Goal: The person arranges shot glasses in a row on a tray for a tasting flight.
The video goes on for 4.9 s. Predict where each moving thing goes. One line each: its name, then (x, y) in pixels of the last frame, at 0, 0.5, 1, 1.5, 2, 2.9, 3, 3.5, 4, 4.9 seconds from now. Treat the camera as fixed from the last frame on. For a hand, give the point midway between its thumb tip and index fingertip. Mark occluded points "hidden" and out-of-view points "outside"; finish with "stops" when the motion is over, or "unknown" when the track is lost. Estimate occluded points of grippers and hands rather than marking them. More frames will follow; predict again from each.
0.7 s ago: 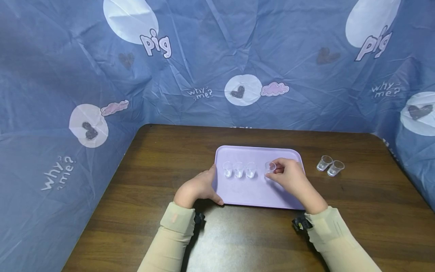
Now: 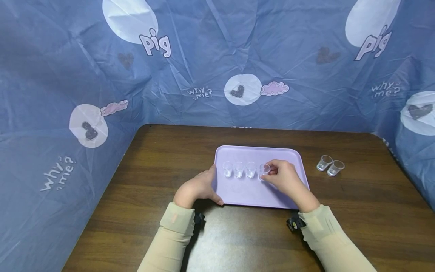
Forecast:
right hand: (259, 171) (258, 171) (258, 171) (265, 169) (276, 166) (293, 160) (295, 159) (308, 160) (318, 160) (331, 162)

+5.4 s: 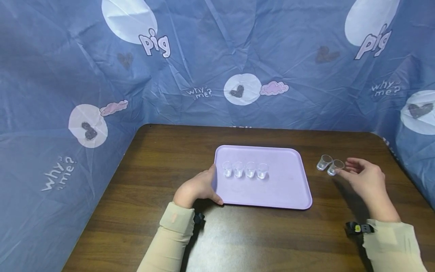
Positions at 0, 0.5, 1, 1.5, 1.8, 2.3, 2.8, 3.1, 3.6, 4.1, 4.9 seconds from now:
clear shot glass: (335, 168) (335, 167) (334, 168) (335, 169) (336, 168) (334, 167) (330, 166) (325, 167) (313, 167) (300, 168) (279, 172)
right hand: (333, 163) (330, 165) (327, 167) (328, 168) (329, 166) (328, 164) (323, 164) (317, 164) (306, 164) (292, 166) (274, 171)

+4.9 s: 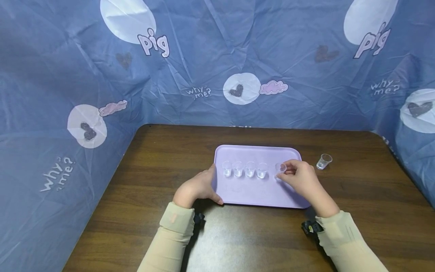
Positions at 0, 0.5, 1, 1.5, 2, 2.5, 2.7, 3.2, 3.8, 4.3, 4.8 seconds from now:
right hand: (274, 170) (270, 170) (270, 171) (270, 170) (278, 168) (287, 163) (291, 161) (300, 157) (312, 152) (318, 150) (321, 151)

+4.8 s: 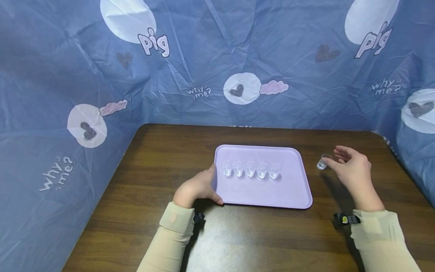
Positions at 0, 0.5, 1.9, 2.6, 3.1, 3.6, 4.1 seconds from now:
clear shot glass: (324, 162) (324, 162) (324, 162) (321, 161) (310, 161) (295, 168) (288, 172)
right hand: (322, 151) (321, 156) (317, 161) (314, 161) (303, 160) (289, 168) (284, 172)

